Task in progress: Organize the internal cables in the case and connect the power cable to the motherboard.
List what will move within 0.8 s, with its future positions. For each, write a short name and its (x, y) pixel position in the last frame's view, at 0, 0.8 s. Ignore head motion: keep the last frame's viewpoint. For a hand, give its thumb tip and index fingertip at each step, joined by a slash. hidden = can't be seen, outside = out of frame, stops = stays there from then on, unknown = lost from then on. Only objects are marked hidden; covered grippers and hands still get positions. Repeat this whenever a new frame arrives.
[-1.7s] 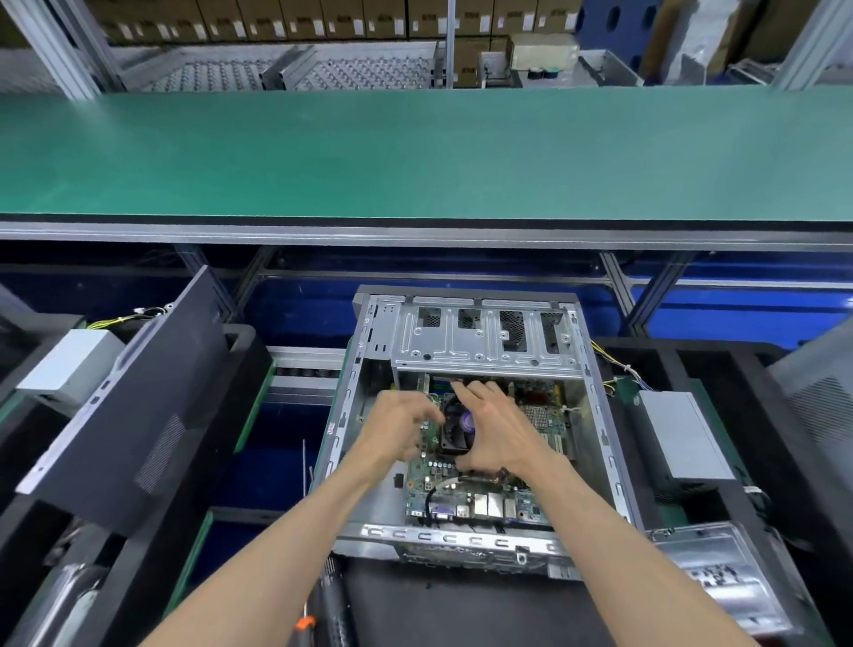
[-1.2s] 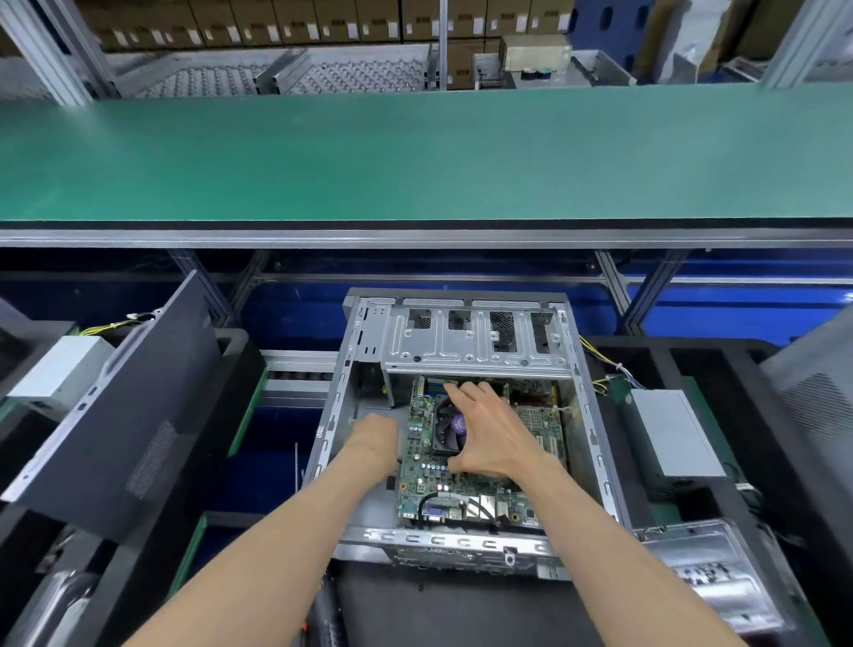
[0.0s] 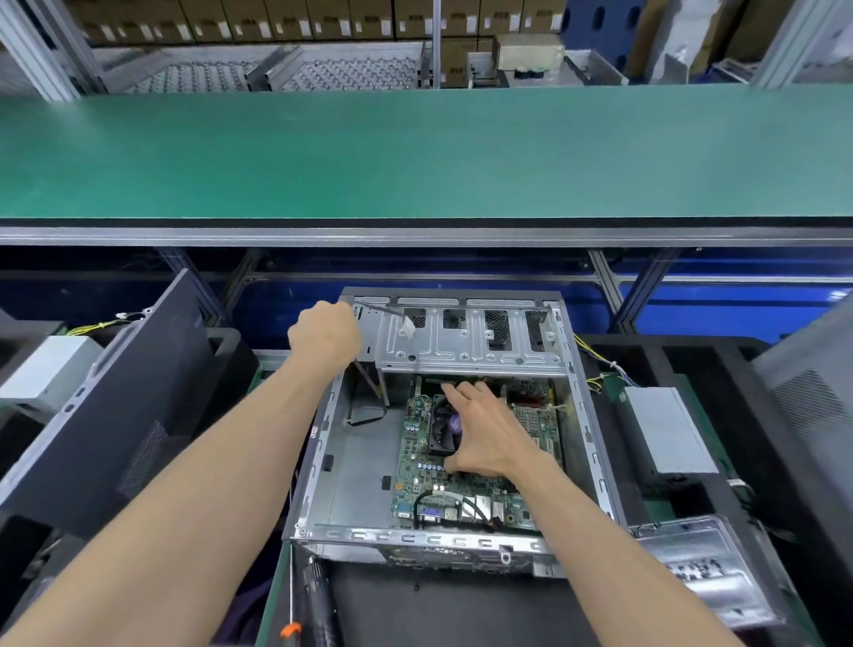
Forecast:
dark cable with white label: (395, 317) (467, 359)
long black cable: (369, 398) (382, 384)
left hand: (334, 334)/(334, 331) (388, 412)/(403, 418)

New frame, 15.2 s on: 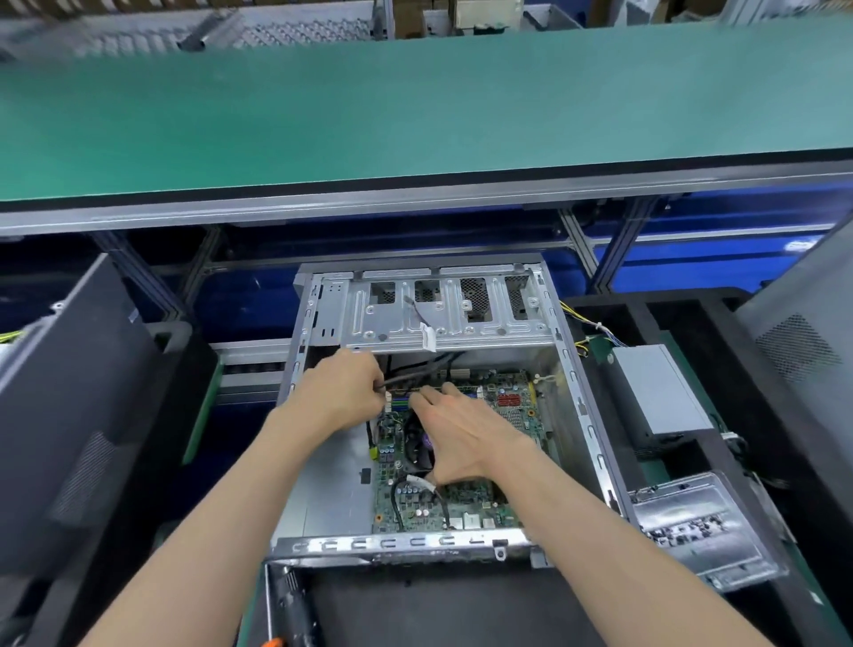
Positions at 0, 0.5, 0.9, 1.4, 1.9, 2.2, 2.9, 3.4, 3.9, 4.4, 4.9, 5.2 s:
long black cable: (407, 378) (406, 388) (405, 384) (412, 374) (438, 443) stops
black cable with yellow connector: (371, 434) (373, 449) (373, 448) (374, 448) (377, 452) hidden hidden hidden hidden hidden hidden hidden
left hand: (378, 394)/(378, 401) (363, 419)/(361, 415) (362, 410)/(355, 407) (376, 425)/(399, 404) (409, 360)/(393, 369) (413, 338)/(401, 341) (410, 342)/(395, 350) (409, 345)/(398, 354) stops
right hand: (421, 466)/(423, 413) (439, 402)/(444, 404) (492, 395)/(491, 384) (450, 455)/(417, 395) (439, 487)/(427, 409) (443, 485)/(432, 414) (442, 484)/(432, 419) (450, 492)/(443, 436) (459, 486)/(446, 439) (466, 481)/(449, 438) (464, 483)/(454, 435) (465, 478)/(446, 425)

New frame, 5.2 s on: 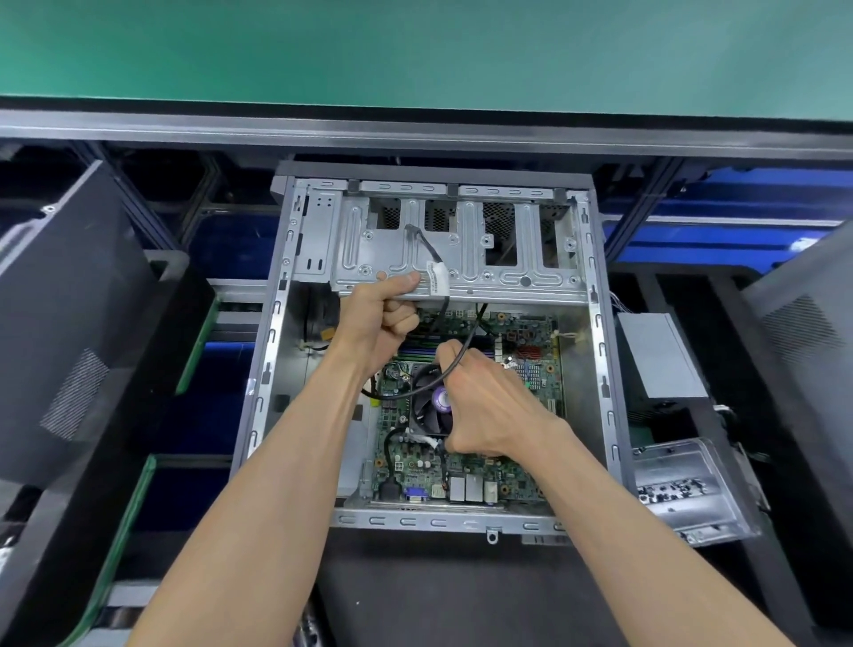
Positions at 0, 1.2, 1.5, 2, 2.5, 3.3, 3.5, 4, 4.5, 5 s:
dark cable with white label: (439, 279) (439, 279) (439, 279) (439, 279) (400, 306) (383, 387) hidden hidden hidden hidden
black cable with yellow connector: hidden hidden hidden (379, 384) (379, 384) (377, 378) (352, 382) (358, 367) (374, 367) (357, 372)
left hand: (417, 282)/(411, 290) (416, 283)/(406, 289) (417, 282)/(407, 292) (419, 283)/(402, 286) (379, 335)/(374, 330) (376, 347)/(358, 336) (357, 355)/(347, 342) (359, 338)/(352, 333) (383, 333)/(389, 334) (362, 330)/(361, 342)
right hand: (460, 420)/(446, 367) (462, 432)/(457, 383) (457, 437)/(457, 381) (450, 435)/(451, 374) (444, 434)/(439, 368) (442, 438)/(440, 346) (442, 440)/(442, 346) (440, 443)/(449, 356) (450, 327)/(466, 334) (464, 329)/(485, 342)

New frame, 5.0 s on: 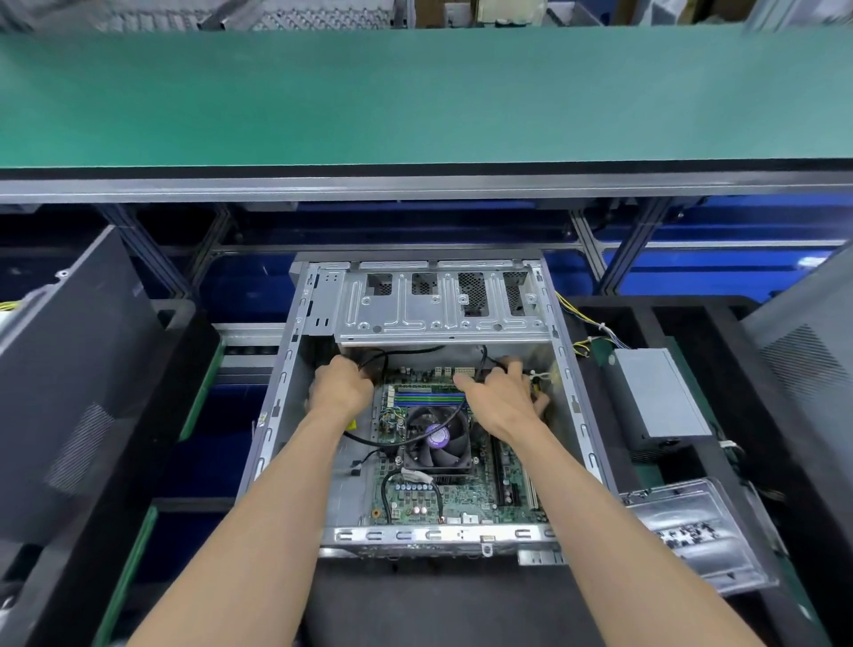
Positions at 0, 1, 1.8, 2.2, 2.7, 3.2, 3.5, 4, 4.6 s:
long black cable: (426, 435) (432, 426) (420, 404) stops
black cable with yellow connector: (352, 423) (377, 361) (362, 415) hidden hidden hidden hidden hidden hidden
left hand: (360, 375)/(358, 388) (370, 389)/(363, 394) (378, 359)/(362, 369) (372, 359)/(356, 373) (357, 371)/(349, 388) (358, 375)/(344, 384) (358, 379)/(341, 385) (356, 372)/(346, 381) (361, 367)/(348, 385)
right hand: (460, 372)/(483, 383) (478, 404)/(465, 393) (444, 487)/(436, 412) (441, 487)/(439, 419) (448, 492)/(442, 432) (450, 490)/(434, 427) (445, 488)/(439, 427) (442, 481)/(435, 411) (446, 492)/(435, 431)

